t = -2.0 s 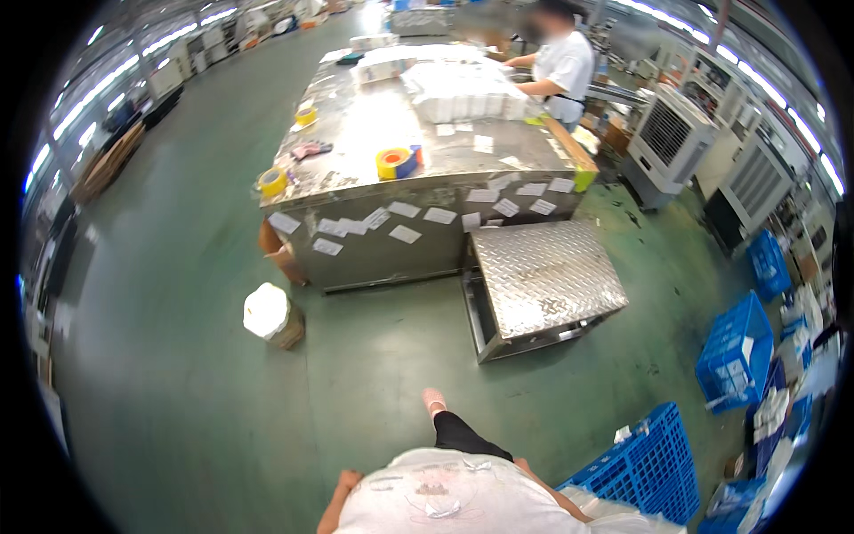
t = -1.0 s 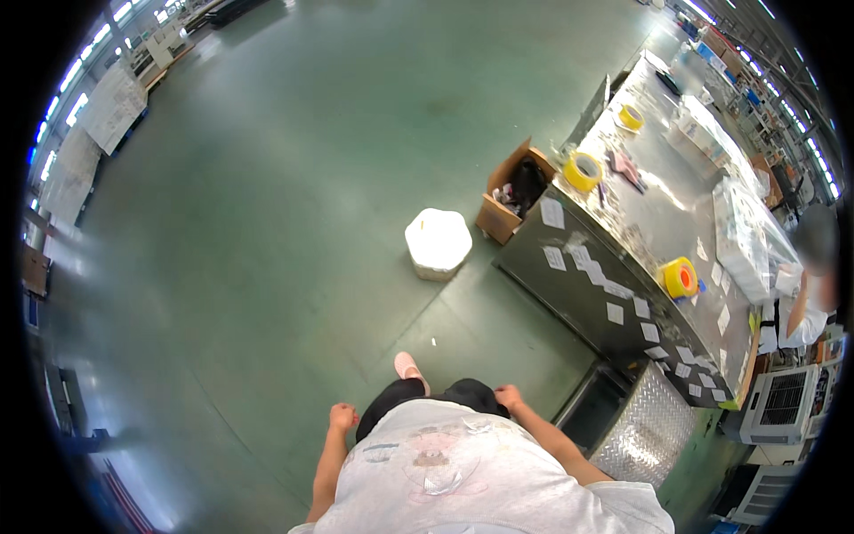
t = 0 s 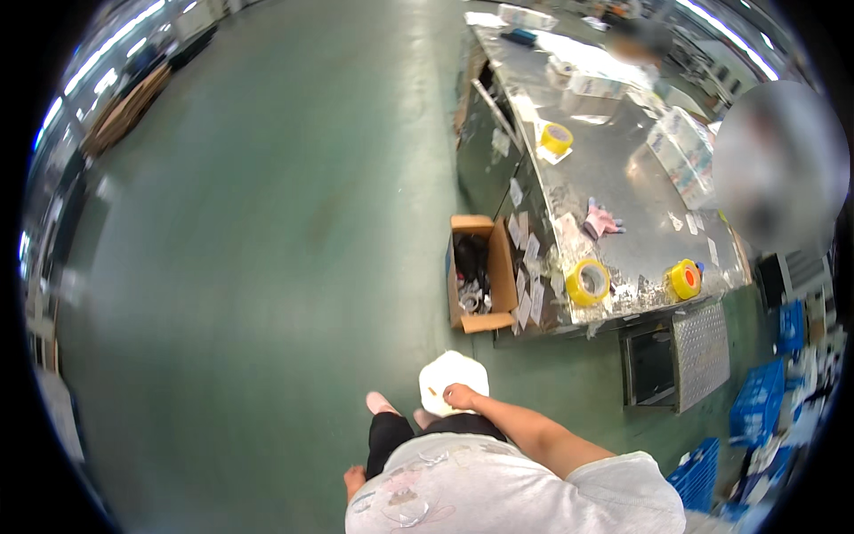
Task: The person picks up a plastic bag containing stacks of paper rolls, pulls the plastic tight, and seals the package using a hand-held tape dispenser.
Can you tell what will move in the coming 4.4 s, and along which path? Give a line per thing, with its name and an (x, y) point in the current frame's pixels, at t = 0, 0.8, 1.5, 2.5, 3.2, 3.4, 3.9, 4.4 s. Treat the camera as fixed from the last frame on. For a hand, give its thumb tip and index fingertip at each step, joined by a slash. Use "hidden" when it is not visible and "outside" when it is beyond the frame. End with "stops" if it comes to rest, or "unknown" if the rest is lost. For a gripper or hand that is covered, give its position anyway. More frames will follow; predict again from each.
long white pack of paper rolls: (587, 67) (587, 67) (587, 67) (582, 66) (569, 58) (545, 45) (541, 49) (543, 52)
left hand: (361, 468)/(365, 470) (315, 241)/(315, 244) (366, 164)/(363, 166) (387, 141)/(385, 142) (433, 98)/(430, 102) (483, 60)/(482, 64) (505, 69)/(505, 69) (496, 69)/(494, 77)
right hand: (444, 399)/(442, 400) (425, 312)/(427, 318) (440, 125)/(438, 127) (559, 82)/(563, 91) (539, 84)/(537, 86) (509, 74)/(508, 79) (572, 92)/(581, 102) (522, 75)/(522, 88)

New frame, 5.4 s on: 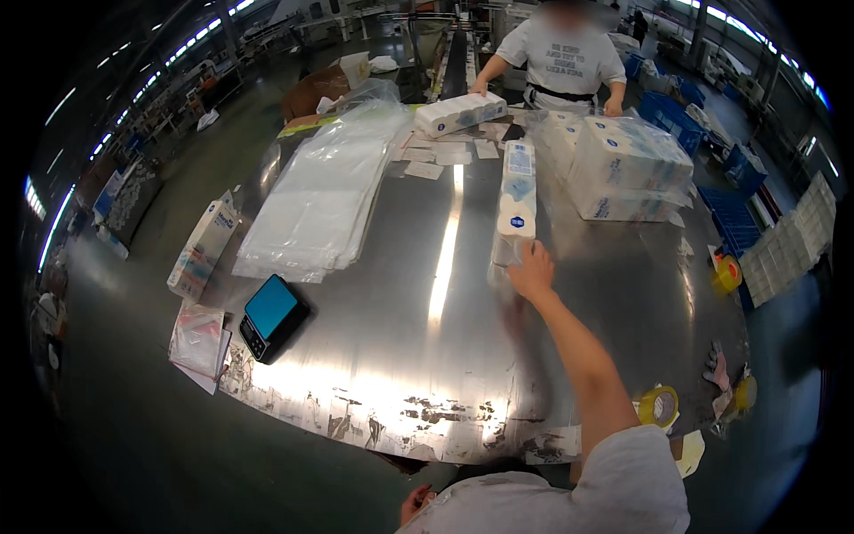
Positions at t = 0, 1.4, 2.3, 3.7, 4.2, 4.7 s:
left hand: (423, 494)/(424, 489) outside outside (765, 483)/(758, 488) unknown
right hand: (511, 268)/(525, 243) outside unknown

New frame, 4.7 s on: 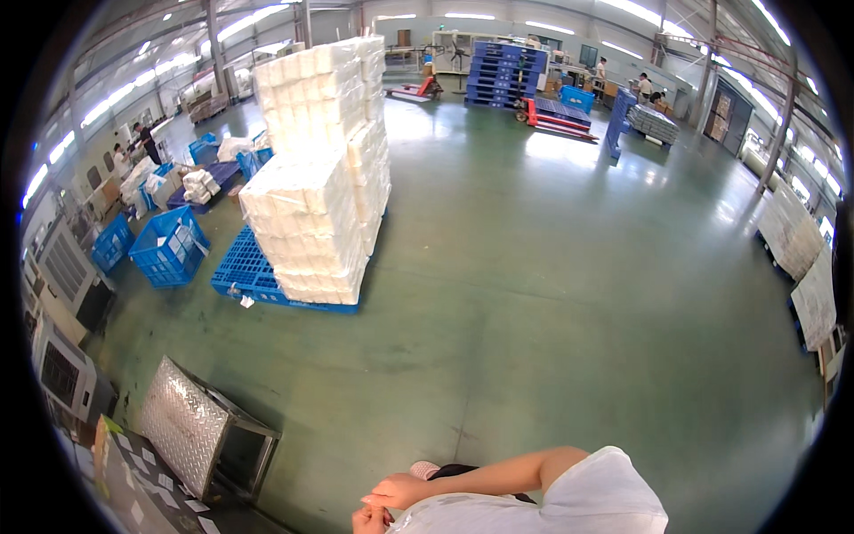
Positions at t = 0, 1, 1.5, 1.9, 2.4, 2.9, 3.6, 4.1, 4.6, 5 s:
right hand: (364, 500)/(383, 507) (217, 502)/(231, 506) (176, 491)/(182, 488) (158, 484)/(160, 474) (163, 520)/(164, 511) outside outside outside outside outside

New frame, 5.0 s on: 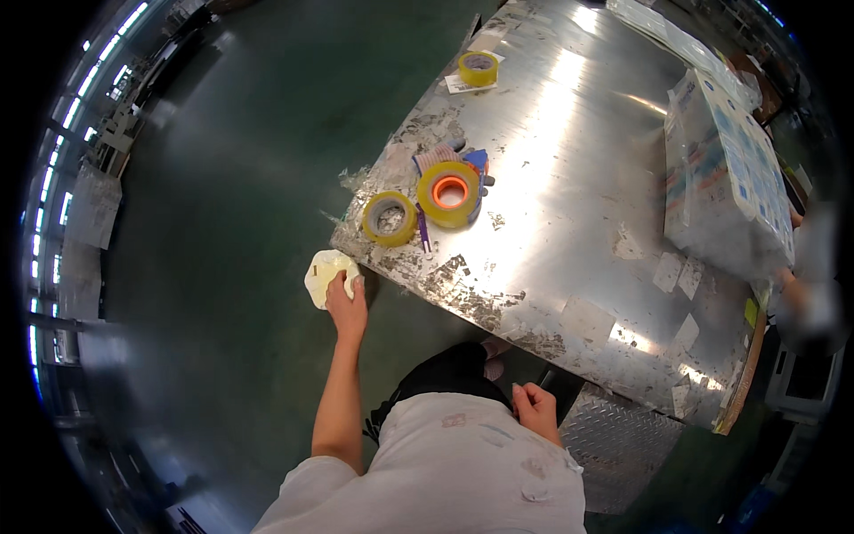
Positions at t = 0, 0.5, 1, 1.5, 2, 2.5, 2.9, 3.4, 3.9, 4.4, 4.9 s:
crumpled wad of clear tape scraps: (355, 180) (355, 180) (365, 171) (313, 200) (366, 189) (339, 197) (307, 223) (315, 226) (275, 179) (321, 163) (303, 149)
left hand: (359, 280)/(344, 270) (322, 210)/(336, 218) (378, 166)/(388, 184) (320, 191)/(327, 210) (382, 180)/(387, 200) (345, 193)/(352, 211) (317, 216)/(329, 230) (350, 222)/(342, 231) (283, 192)/(291, 202) (356, 178)/(350, 155) (316, 160)/(351, 160)
right hand: (515, 388)/(515, 403) (448, 335)/(457, 349) (404, 281)/(411, 297) (405, 256)/(410, 274) (404, 255)/(411, 270) (407, 262)/(412, 279) (393, 257)/(396, 245) (390, 241)/(394, 233) (376, 238)/(384, 227) (371, 182)/(362, 186) (371, 177)/(379, 177)

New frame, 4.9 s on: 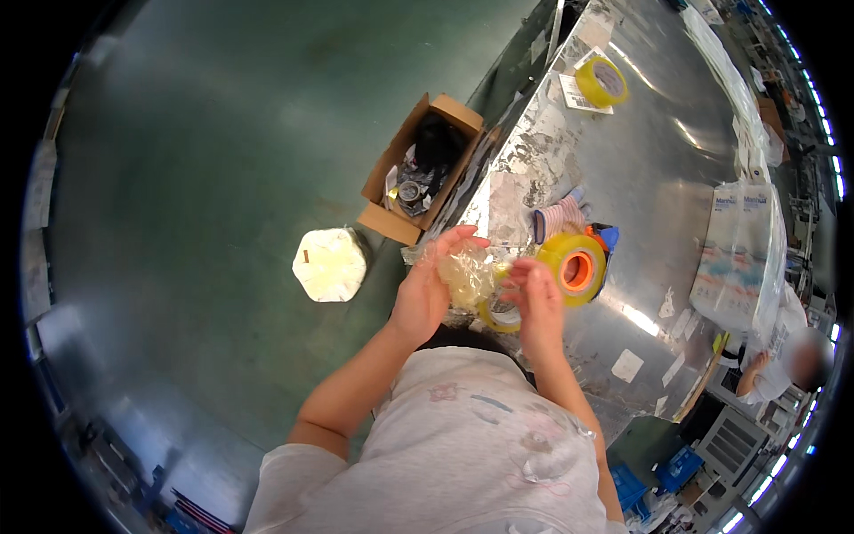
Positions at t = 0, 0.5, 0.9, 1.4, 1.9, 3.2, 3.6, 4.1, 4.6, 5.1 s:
crumpled wad of clear tape scraps: (466, 276) (467, 280) (440, 250) (418, 228) hidden hidden hidden hidden hidden hidden
large clear plastic bag of paper rolls: (738, 256) (738, 256) (738, 256) (738, 256) (738, 256) (738, 256) (644, 451) (639, 443) (625, 427) (604, 438)
left hand: (431, 240)/(477, 230) (422, 230)/(453, 219) (420, 199)/(446, 201) (407, 167)/(398, 141) (422, 157)/(420, 169) (555, 432)/(560, 422) (645, 468)/(660, 471) (635, 465)/(636, 458) (655, 456)/(648, 458) (668, 450)/(659, 454)
right hand: (517, 274)/(516, 263) (465, 310)/(470, 276) (501, 314)/(482, 269) (524, 365)/(515, 343) (525, 383)/(522, 360) (531, 452)/(534, 445) (564, 460)/(566, 455) (587, 469)/(587, 463) (639, 493)/(642, 501) (590, 513)/(590, 514)

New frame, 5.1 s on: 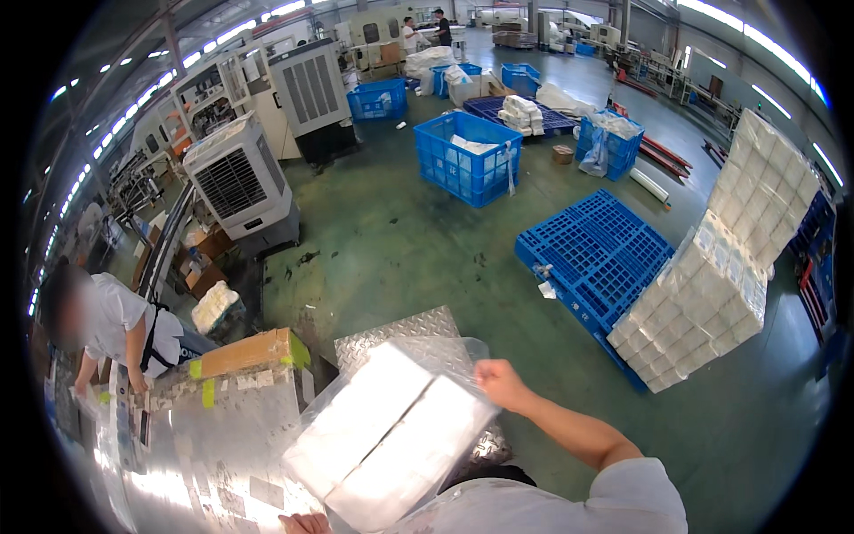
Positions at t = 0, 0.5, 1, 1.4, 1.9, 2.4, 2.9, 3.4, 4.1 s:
large clear plastic bag of paper rolls: (391, 434) (418, 430) (417, 437) (421, 435) (421, 432) (417, 431) (417, 433) (415, 428) (414, 435)
left hand: (289, 513)/(306, 529) (301, 480)/(284, 475) (305, 493)/(265, 477) (298, 500)/(297, 496) (246, 482)/(249, 489) (314, 525)/(313, 517) (406, 470)/(382, 449) (397, 466)/(373, 446) (330, 494)/(317, 483)
right hand: (479, 382)/(478, 385) (520, 425)/(517, 424) (551, 360)/(549, 360) (557, 357)/(552, 358) (563, 346)/(550, 347) (567, 348)/(555, 349) (499, 445)/(484, 423) (427, 421)/(422, 416) (438, 439)/(411, 438)

